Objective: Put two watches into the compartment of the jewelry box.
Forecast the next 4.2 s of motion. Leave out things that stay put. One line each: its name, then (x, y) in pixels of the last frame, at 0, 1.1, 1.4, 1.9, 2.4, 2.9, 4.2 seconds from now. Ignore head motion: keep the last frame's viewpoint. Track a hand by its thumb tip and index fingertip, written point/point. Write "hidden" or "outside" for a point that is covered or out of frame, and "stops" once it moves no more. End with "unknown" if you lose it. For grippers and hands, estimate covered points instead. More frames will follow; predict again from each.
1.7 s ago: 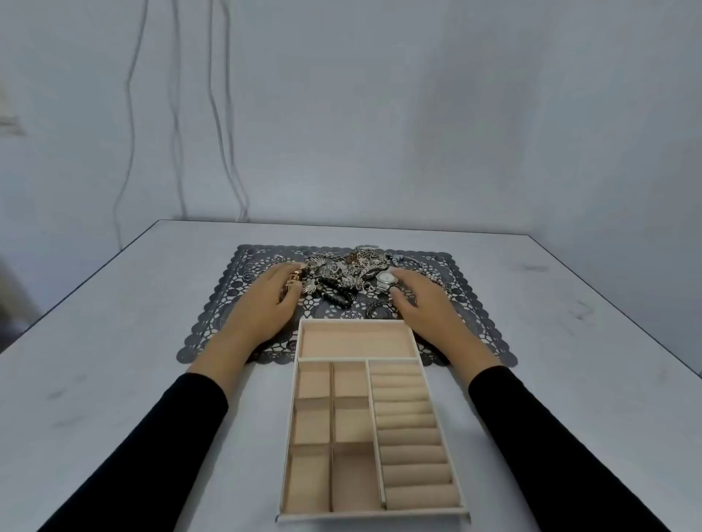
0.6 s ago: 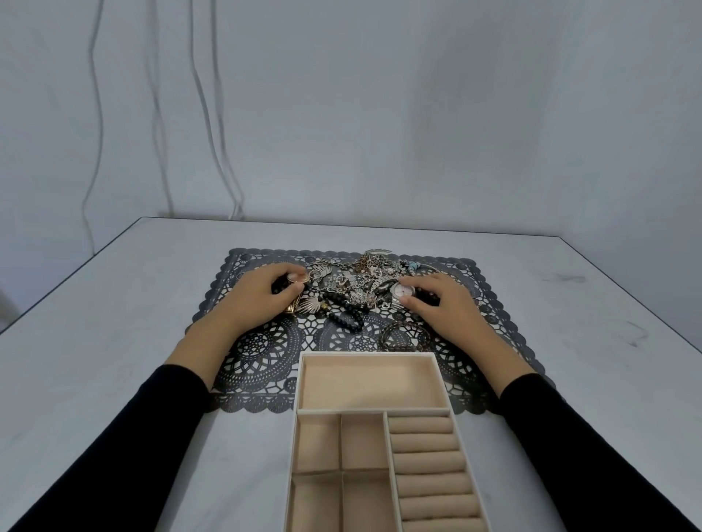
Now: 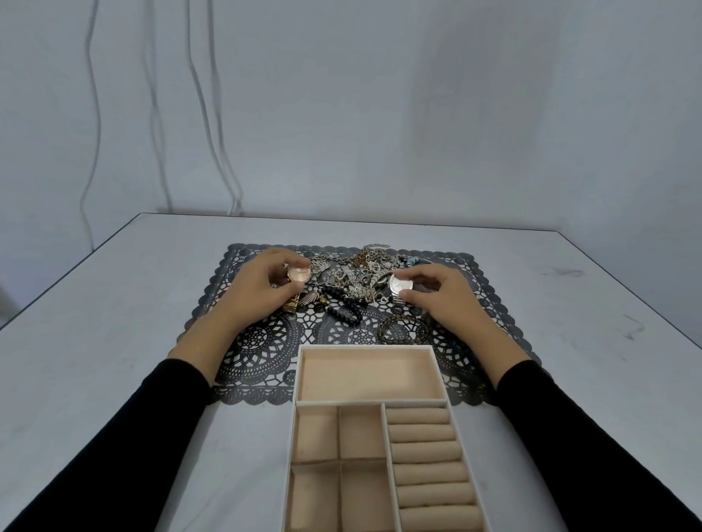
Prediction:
large silver watch with white dial: (400, 286) (400, 281) (404, 269) (408, 256) (371, 293) (315, 354) (318, 372)
gold watch with round dial: (298, 276) (297, 272) (297, 269) (285, 264) (262, 281) (257, 295) (268, 303)
left hand: (300, 285)/(310, 266) (300, 282)/(306, 261) (301, 279)/(304, 258) (290, 274)/(294, 249) (266, 294)/(267, 264) (260, 305)/(263, 274) (274, 312)/(276, 282)
right hand: (399, 293)/(396, 274) (401, 284)/(398, 268) (405, 274)/(403, 259) (412, 260)/(412, 239) (377, 296)/(376, 270) (323, 355)/(318, 326) (323, 367)/(314, 348)

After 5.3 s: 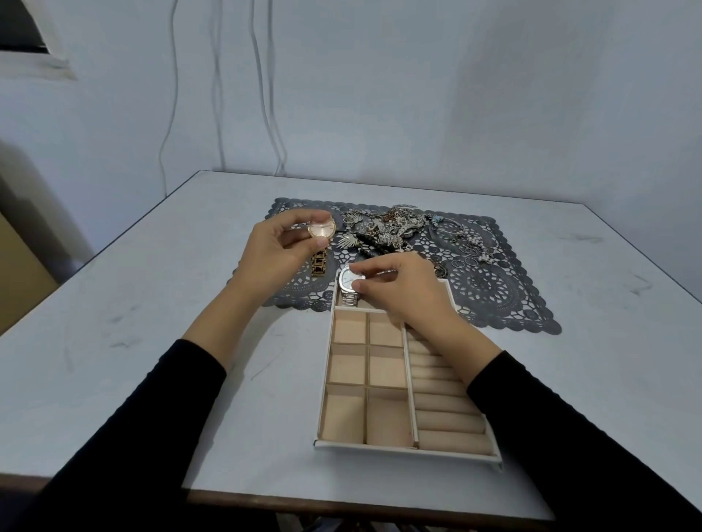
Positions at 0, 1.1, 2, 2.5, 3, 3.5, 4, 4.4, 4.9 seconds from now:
gold watch with round dial: (321, 231) (372, 248) (387, 275) (382, 281) (383, 277) (380, 280) stops
left hand: (325, 240)/(329, 214) (372, 260)/(380, 233) (390, 288)/(391, 264) (385, 283)/(391, 269) (386, 279)/(392, 258) (378, 285)/(383, 262) (377, 275)/(383, 258) (340, 232)/(350, 227) (346, 228)/(348, 216)
right hand: (355, 284)/(353, 266) (473, 303)/(471, 285) (472, 303)/(471, 286) (472, 303)/(471, 285) (472, 303)/(469, 285) (472, 303)/(469, 284) (472, 302)/(469, 284) (484, 277)/(479, 266) (432, 235)/(429, 218)

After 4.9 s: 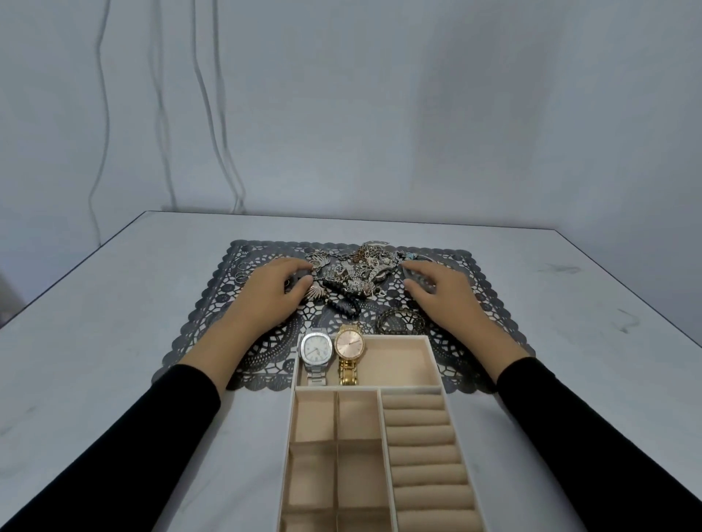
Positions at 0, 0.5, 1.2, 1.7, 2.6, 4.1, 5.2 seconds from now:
silver watch with rectangular dial: hidden hidden hidden (356, 285) (370, 282) (337, 264) (342, 257)
left hand: (311, 276)/(312, 261) (344, 266)/(352, 257) (358, 284)/(362, 277) (333, 248)/(337, 249) (353, 282)/(361, 278) (332, 247)/(347, 257) (345, 257)/(352, 248)
right hand: (406, 279)/(402, 260) (379, 281)/(370, 266) (390, 280)/(382, 268) (391, 279)/(383, 269) (392, 280)/(384, 269) (391, 269)/(380, 261) (394, 267)/(383, 261)

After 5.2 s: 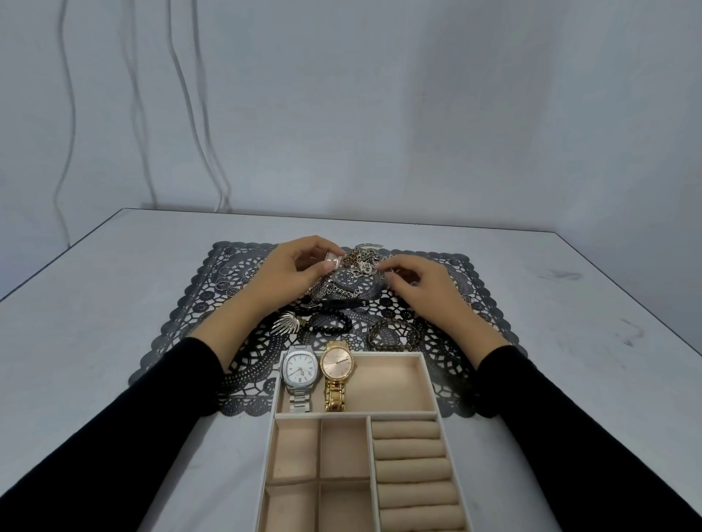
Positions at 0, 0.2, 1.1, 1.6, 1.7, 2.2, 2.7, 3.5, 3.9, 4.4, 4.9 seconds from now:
small silver watch with dark oval dial: (381, 277) (382, 265) (402, 270) (392, 321) (382, 341) (362, 383) (365, 381) (361, 389) (360, 386) (366, 400) (366, 400)
silver watch with rectangular dial: (331, 263) (331, 251) (301, 261) (270, 291) (270, 294) (274, 297) (278, 301) (279, 303) (281, 305) (280, 295) (357, 302)
left hand: (334, 264)/(342, 254) (332, 252)/(339, 240) (301, 266)/(305, 243) (269, 299)/(273, 272) (270, 303)/(273, 276) (270, 307)/(273, 280) (278, 311)/(280, 282) (278, 313)/(281, 286) (281, 315)/(285, 288) (283, 306)/(283, 282) (360, 317)/(362, 293)
right hand: (387, 275)/(376, 268) (388, 263)/(376, 255) (402, 276)/(402, 247) (392, 332)/(388, 288) (384, 349)/(378, 304) (362, 388)/(354, 348) (367, 389)/(358, 354) (360, 389)/(356, 357) (364, 382)/(362, 351) (405, 346)/(404, 316) (452, 370)/(448, 340)

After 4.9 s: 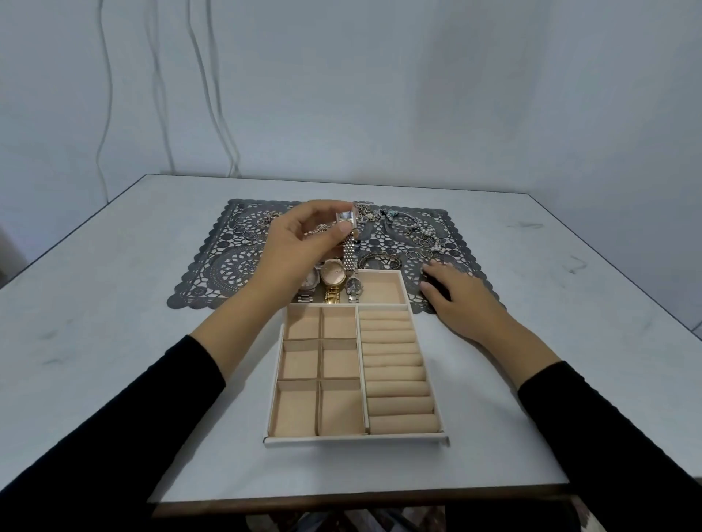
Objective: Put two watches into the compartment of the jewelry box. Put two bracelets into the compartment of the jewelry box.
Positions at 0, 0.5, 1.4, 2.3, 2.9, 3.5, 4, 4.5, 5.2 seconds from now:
silver watch with rectangular dial: (347, 222) (378, 259) (377, 281) (371, 277) (370, 281) stops
left hand: (349, 228)/(350, 209) (381, 263)/(384, 248) (380, 280)/(388, 271) (375, 279)/(375, 265) (375, 281)/(379, 267) (373, 284)/(379, 269) (345, 247)/(352, 239) (303, 239)/(311, 229) (321, 260)/(326, 250)
right hand: (423, 284)/(423, 266) (423, 284)/(422, 267) (424, 285)/(423, 275) (422, 286)/(421, 268) (422, 284)/(422, 267) (423, 284)/(423, 268) (430, 278)/(424, 268) (413, 252)/(408, 242) (380, 253)/(374, 246)

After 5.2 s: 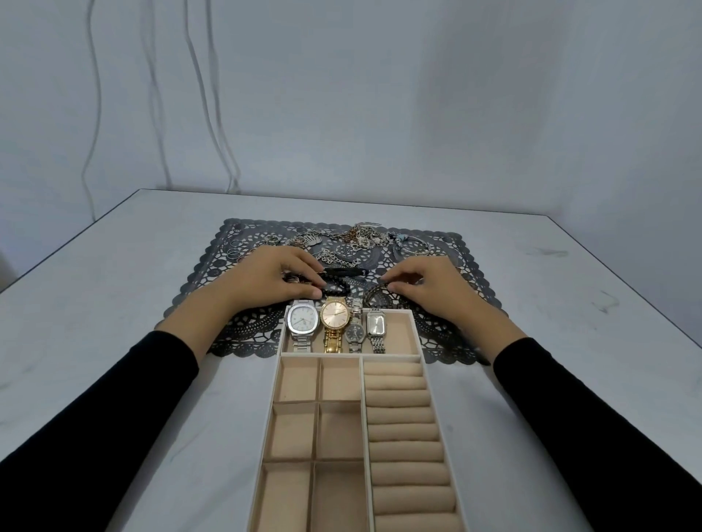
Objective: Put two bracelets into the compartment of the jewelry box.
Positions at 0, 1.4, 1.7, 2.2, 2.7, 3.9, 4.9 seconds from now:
black bead bracelet: (330, 289) (314, 264) (308, 258) (290, 253) (259, 274) (251, 280) (254, 280)
brown bead bracelet: (385, 296) (389, 283) (396, 278) (392, 282) (333, 373) (324, 390) (327, 396)
left hand: (322, 295)/(328, 283) (314, 251)/(323, 248) (307, 230)/(314, 227) (286, 226)/(291, 220) (252, 244)/(258, 237) (244, 247)/(247, 239) (247, 250)/(250, 240)
right hand: (389, 286)/(382, 278) (394, 258)/(388, 253) (399, 252)/(393, 245) (395, 245)/(389, 238) (362, 309)/(353, 294) (343, 344)/(343, 330) (342, 345)/(333, 333)

